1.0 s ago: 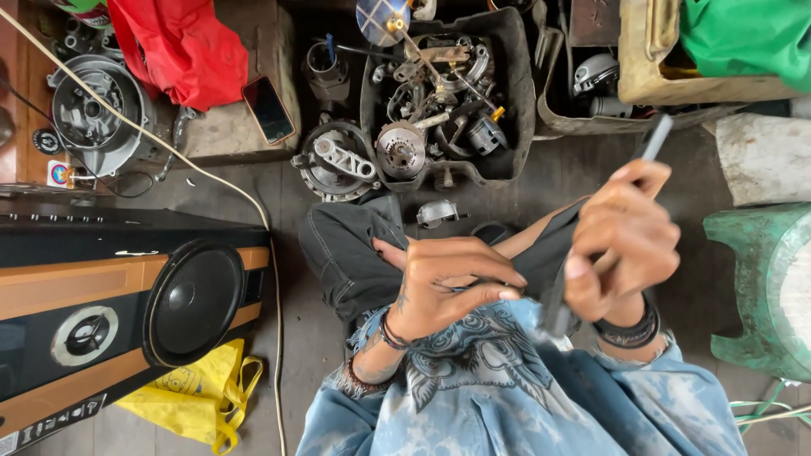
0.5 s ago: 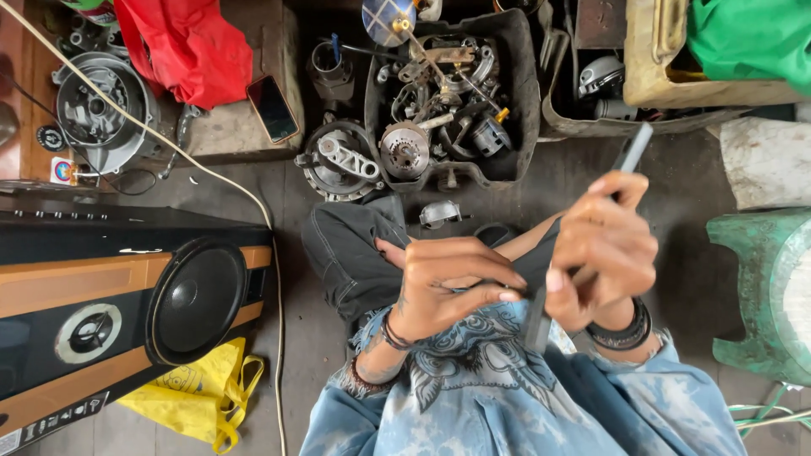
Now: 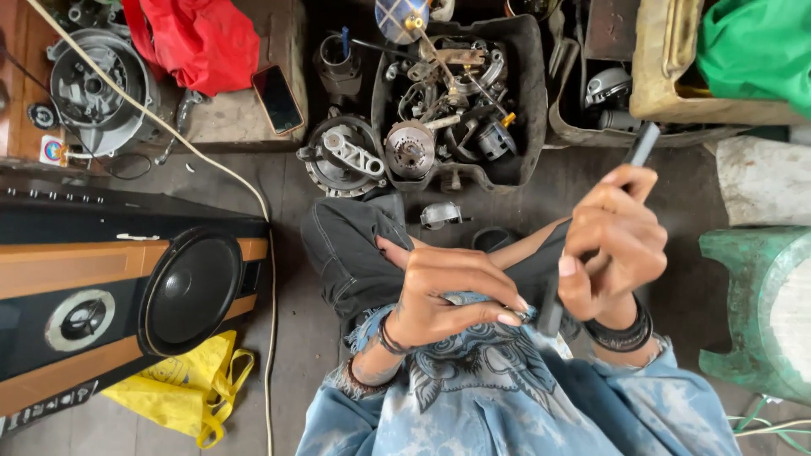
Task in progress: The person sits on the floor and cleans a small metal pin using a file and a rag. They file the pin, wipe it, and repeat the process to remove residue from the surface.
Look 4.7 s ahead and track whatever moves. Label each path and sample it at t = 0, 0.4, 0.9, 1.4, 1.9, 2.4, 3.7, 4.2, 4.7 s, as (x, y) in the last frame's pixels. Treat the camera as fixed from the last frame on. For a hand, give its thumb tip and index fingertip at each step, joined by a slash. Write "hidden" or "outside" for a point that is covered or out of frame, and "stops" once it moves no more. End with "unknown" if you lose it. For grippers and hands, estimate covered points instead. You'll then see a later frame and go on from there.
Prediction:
gray metal hand file: (598, 231) (579, 223) (530, 255) (502, 255) (558, 249) (529, 251) (551, 310) (542, 311) (502, 262)
small metal pin: (517, 313) (512, 311) (500, 280) (462, 256) (481, 270) (472, 279) (487, 276) (486, 298) (479, 305)
left hand: (515, 322)/(514, 306) (513, 306)/(515, 307) (500, 282)/(501, 280) (474, 264)/(458, 262) (483, 271)/(472, 276) (477, 287)/(461, 294) (489, 293)/(467, 294) (488, 309)/(467, 307) (481, 316)/(456, 317)
right hand: (560, 251)/(570, 257) (539, 242)/(549, 252) (530, 209)/(518, 230) (498, 255)/(490, 240) (533, 262)/(537, 239) (521, 250)/(519, 249) (528, 299)/(532, 282) (518, 301)/(521, 283) (498, 274)/(496, 262)

